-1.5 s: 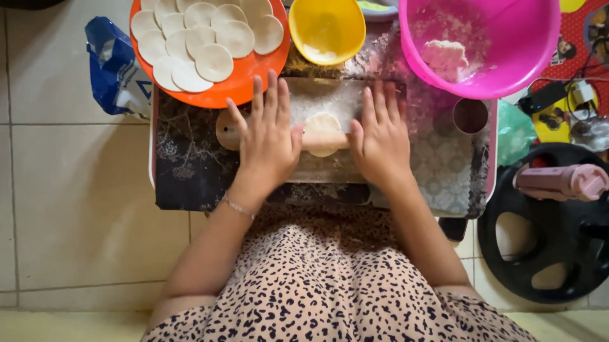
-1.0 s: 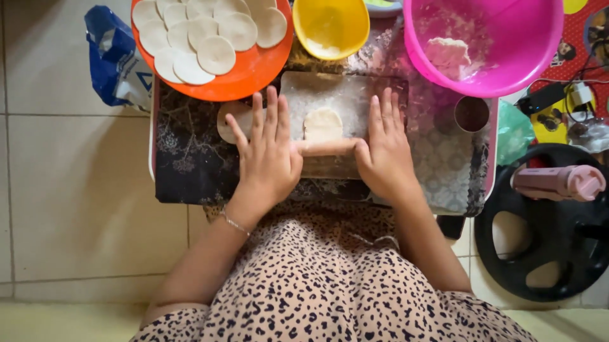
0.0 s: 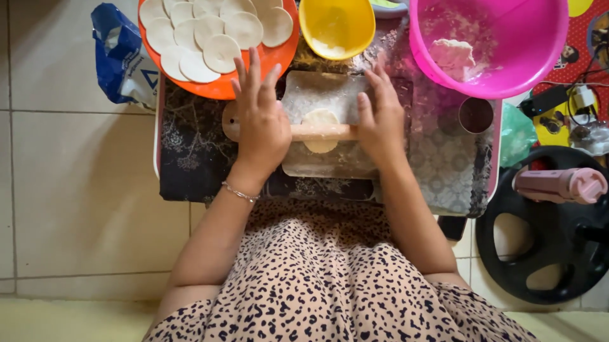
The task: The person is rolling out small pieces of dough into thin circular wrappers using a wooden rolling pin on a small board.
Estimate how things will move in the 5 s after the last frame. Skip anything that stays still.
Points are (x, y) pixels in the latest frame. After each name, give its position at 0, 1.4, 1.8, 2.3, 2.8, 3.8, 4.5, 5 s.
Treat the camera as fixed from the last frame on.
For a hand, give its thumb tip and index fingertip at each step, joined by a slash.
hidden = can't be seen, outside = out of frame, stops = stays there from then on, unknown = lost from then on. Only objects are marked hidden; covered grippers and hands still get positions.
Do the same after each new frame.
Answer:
wooden rolling pin: (324, 132) (322, 152) (319, 134) (321, 156) (322, 125) (324, 118) (328, 147) (404, 110)
left hand: (273, 105)/(280, 64) (300, 141)/(274, 97) (297, 106)/(268, 61) (299, 153)/(278, 110) (302, 91)/(274, 43) (303, 79)/(277, 31) (311, 131)/(292, 88) (323, 111)/(318, 78)
right hand: (361, 96)/(367, 68) (352, 135)/(372, 99) (346, 97)/(372, 63) (350, 145)/(372, 109) (352, 83)/(381, 53) (352, 70)/(379, 45) (335, 157)/(350, 114) (413, 150)/(426, 136)

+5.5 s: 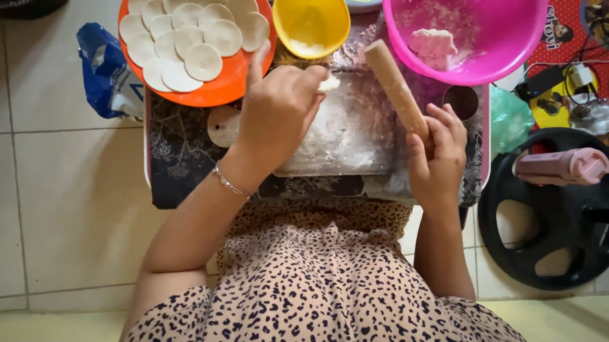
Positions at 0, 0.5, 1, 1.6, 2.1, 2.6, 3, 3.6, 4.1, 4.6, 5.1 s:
wooden rolling pin: (401, 96) (301, 127) (311, 134) (314, 144) (314, 147) (313, 135) (315, 148) (388, 121) (399, 113) stops
flattened piece of dough: (326, 85) (309, 127) (309, 125) (310, 125) (308, 122) (309, 126) stops
left hand: (319, 89)/(322, 74) (281, 97)/(262, 65) (292, 112)/(266, 67) (299, 131)/(274, 89) (299, 142)/(276, 99) (294, 115)/(270, 73) (297, 138)/(275, 96) (313, 114)/(300, 81) (284, 107)/(292, 99) (291, 104)/(292, 102) (311, 121)/(299, 92)
right hand: (411, 138)/(418, 119) (327, 134)/(327, 116) (334, 106)/(345, 71) (337, 121)/(350, 86) (338, 127)/(355, 91) (332, 103)/(352, 66) (334, 131)/(353, 91) (405, 151)/(416, 134) (412, 143)/(424, 129) stops

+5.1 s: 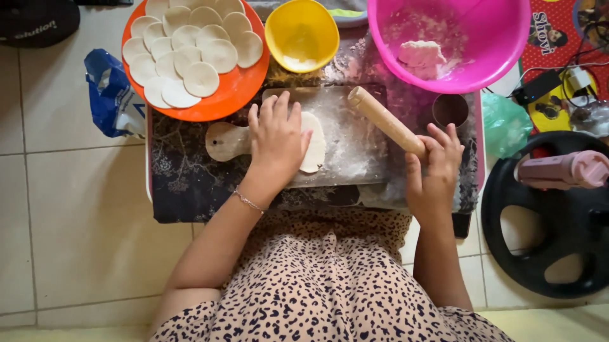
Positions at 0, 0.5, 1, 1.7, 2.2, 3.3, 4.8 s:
wooden rolling pin: (391, 124) (394, 120) (398, 111) (316, 124) (317, 132) (318, 129) (318, 106)
flattened piece of dough: (307, 142) (321, 147) (321, 126) (318, 124) (314, 121) (317, 126) (322, 125)
left hand: (308, 133)/(296, 106) (312, 146)/(324, 131) (301, 129)/(290, 103) (296, 102)/(278, 59) (293, 122)/(278, 78) (298, 112)/(278, 69) (292, 53)/(260, 18)
right hand: (406, 154)/(416, 140) (409, 151)/(418, 138) (411, 146)/(420, 130) (342, 101)/(347, 89) (343, 109)/(350, 77) (342, 102)/(355, 70) (335, 56)/(349, 35)

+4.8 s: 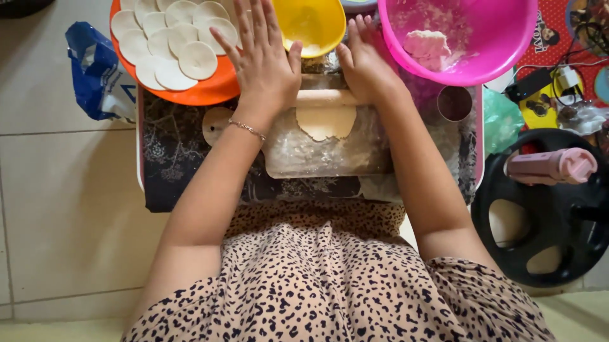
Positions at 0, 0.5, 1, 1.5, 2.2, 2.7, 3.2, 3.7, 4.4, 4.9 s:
wooden rolling pin: (322, 98) (323, 121) (321, 117) (320, 91) (321, 97) (321, 97) (319, 84) (345, 82) (389, 88) (326, 126)
flattened piece of dough: (325, 118) (322, 118) (323, 119) (325, 117) (326, 114) (326, 109) (323, 112) (325, 115) (332, 127) (328, 134)
left hand: (297, 39)/outside (310, 99)/(276, 55) (312, 91)/(273, 47) (301, 23)/outside (311, 48)/(270, 2) (312, 65)/(274, 17) (304, 14)/outside (311, 104)/(301, 97) (326, 115)/(322, 104) (307, 83)/(293, 57)
right hand: (341, 45)/(355, 22) (343, 90)/(360, 54) (344, 80)/(359, 50) (350, 35)/(359, 12) (352, 48)/(366, 23) (348, 56)/(360, 30) (350, 104)/(345, 76) (376, 110)/(376, 83) (409, 129)/(414, 103) (357, 144)/(351, 120)

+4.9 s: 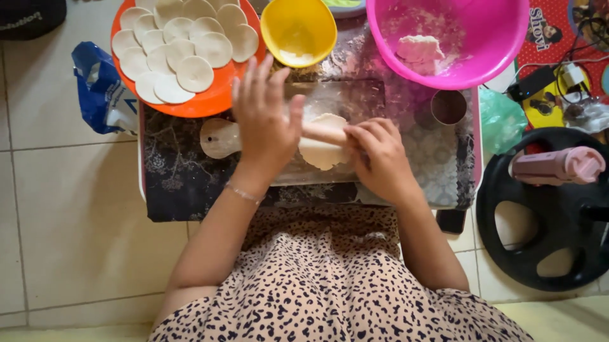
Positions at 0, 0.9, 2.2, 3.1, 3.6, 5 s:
wooden rolling pin: (322, 134) (327, 118) (332, 123) (328, 118) (328, 95) (363, 90)
flattened piece of dough: (325, 142) (327, 137) (330, 134) (330, 137) (331, 131) (340, 126)
left hand: (301, 93)/(286, 68) (326, 72)/(300, 27) (332, 87)/(299, 41) (331, 82)/(297, 35) (327, 26)/outside (332, 142)/(311, 105)
right hand: (353, 150)/(346, 127) (356, 88)/(368, 61) (347, 103)/(363, 72) (340, 93)/(354, 56) (339, 48)/(354, 21) (387, 115)/(384, 92)

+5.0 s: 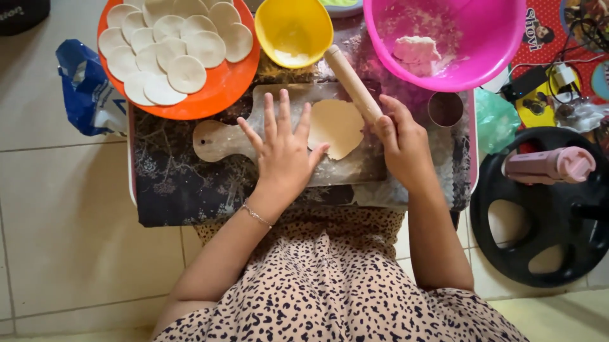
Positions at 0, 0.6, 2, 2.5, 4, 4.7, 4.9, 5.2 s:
wooden rolling pin: (359, 93) (362, 95) (362, 66) (374, 77) (324, 120) (311, 114) (312, 114) (318, 134)
flattened piece of dough: (335, 128) (339, 141) (334, 139) (334, 139) (334, 139) (318, 134) (315, 134) (313, 132)
left hand: (327, 145)/(306, 107) (326, 138)/(318, 114) (296, 84)/(288, 83) (275, 74)/(267, 78) (287, 85)/(288, 80) (306, 55)/(284, 21) (309, 68)/(284, 31) (316, 116)/(287, 69)
right hand: (382, 119)/(380, 96) (390, 125)/(377, 118) (367, 112)/(381, 90) (378, 119)/(392, 94) (357, 140)/(355, 118) (332, 81)/(347, 51) (330, 88)/(346, 55) (333, 125)/(347, 89)

